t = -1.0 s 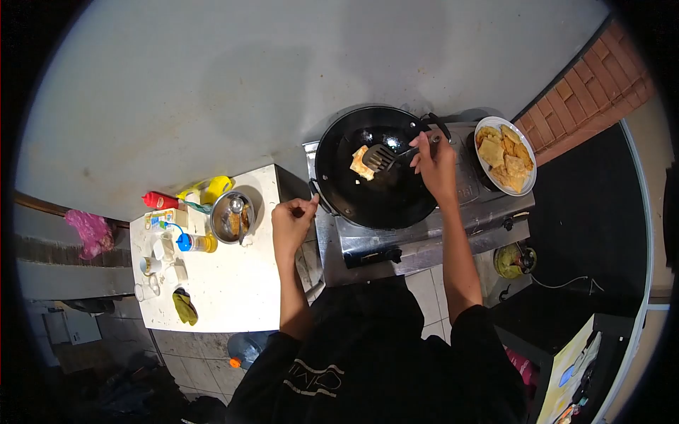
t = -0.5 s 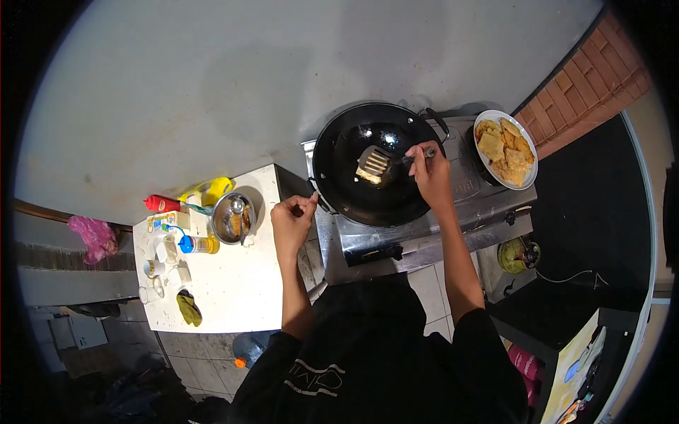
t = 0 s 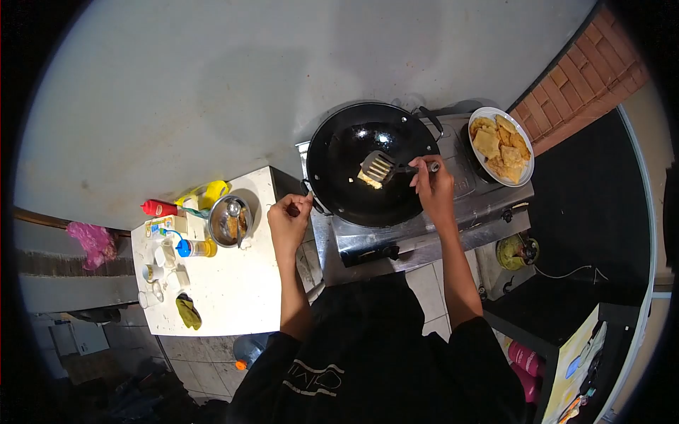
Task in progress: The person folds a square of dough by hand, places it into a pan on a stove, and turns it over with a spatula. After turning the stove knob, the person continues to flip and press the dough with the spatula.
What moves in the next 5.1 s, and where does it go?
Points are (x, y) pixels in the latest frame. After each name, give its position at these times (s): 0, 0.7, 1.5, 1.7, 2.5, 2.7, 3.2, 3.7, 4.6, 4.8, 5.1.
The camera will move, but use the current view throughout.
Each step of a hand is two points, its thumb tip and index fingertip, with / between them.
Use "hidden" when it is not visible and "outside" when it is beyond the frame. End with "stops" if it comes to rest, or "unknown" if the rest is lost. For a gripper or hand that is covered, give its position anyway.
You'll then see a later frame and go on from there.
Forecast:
black slotted spatula: (400, 167) (395, 164) (422, 164) (417, 168) (400, 168) (398, 168) (396, 174) (405, 196) (426, 172) (422, 174) (413, 172)
left hand: (310, 195)/(306, 203) (309, 199)/(304, 204) (307, 204)/(301, 208) (309, 205)/(301, 205) (314, 202)/(303, 203) (314, 203)/(304, 205) (319, 215)/(309, 214) (326, 258)/(317, 254) (319, 222)/(310, 223) (318, 213)/(312, 215) (315, 200)/(309, 205)
right hand: (420, 163)/(419, 165) (420, 154)/(415, 159) (440, 155)/(437, 156) (437, 157)/(435, 158) (420, 157)/(417, 160) (417, 157)/(416, 161) (414, 163)/(413, 164) (432, 189)/(429, 186) (452, 161)/(447, 161) (445, 161)/(441, 163) (428, 166)/(424, 169)

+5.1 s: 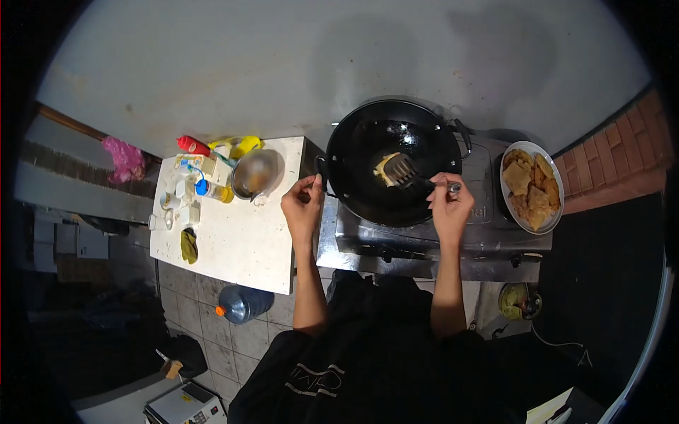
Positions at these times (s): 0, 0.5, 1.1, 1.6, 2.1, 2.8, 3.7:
black slotted spatula: (423, 180) (416, 177) (418, 174) (421, 174) (413, 171) (411, 171) (440, 170)
right hand: (440, 178)/(435, 180) (431, 175)/(431, 178) (433, 166)/(432, 170) (436, 166)/(435, 170) (428, 164)/(428, 168) (426, 161)/(426, 167) (463, 160)/(459, 163)

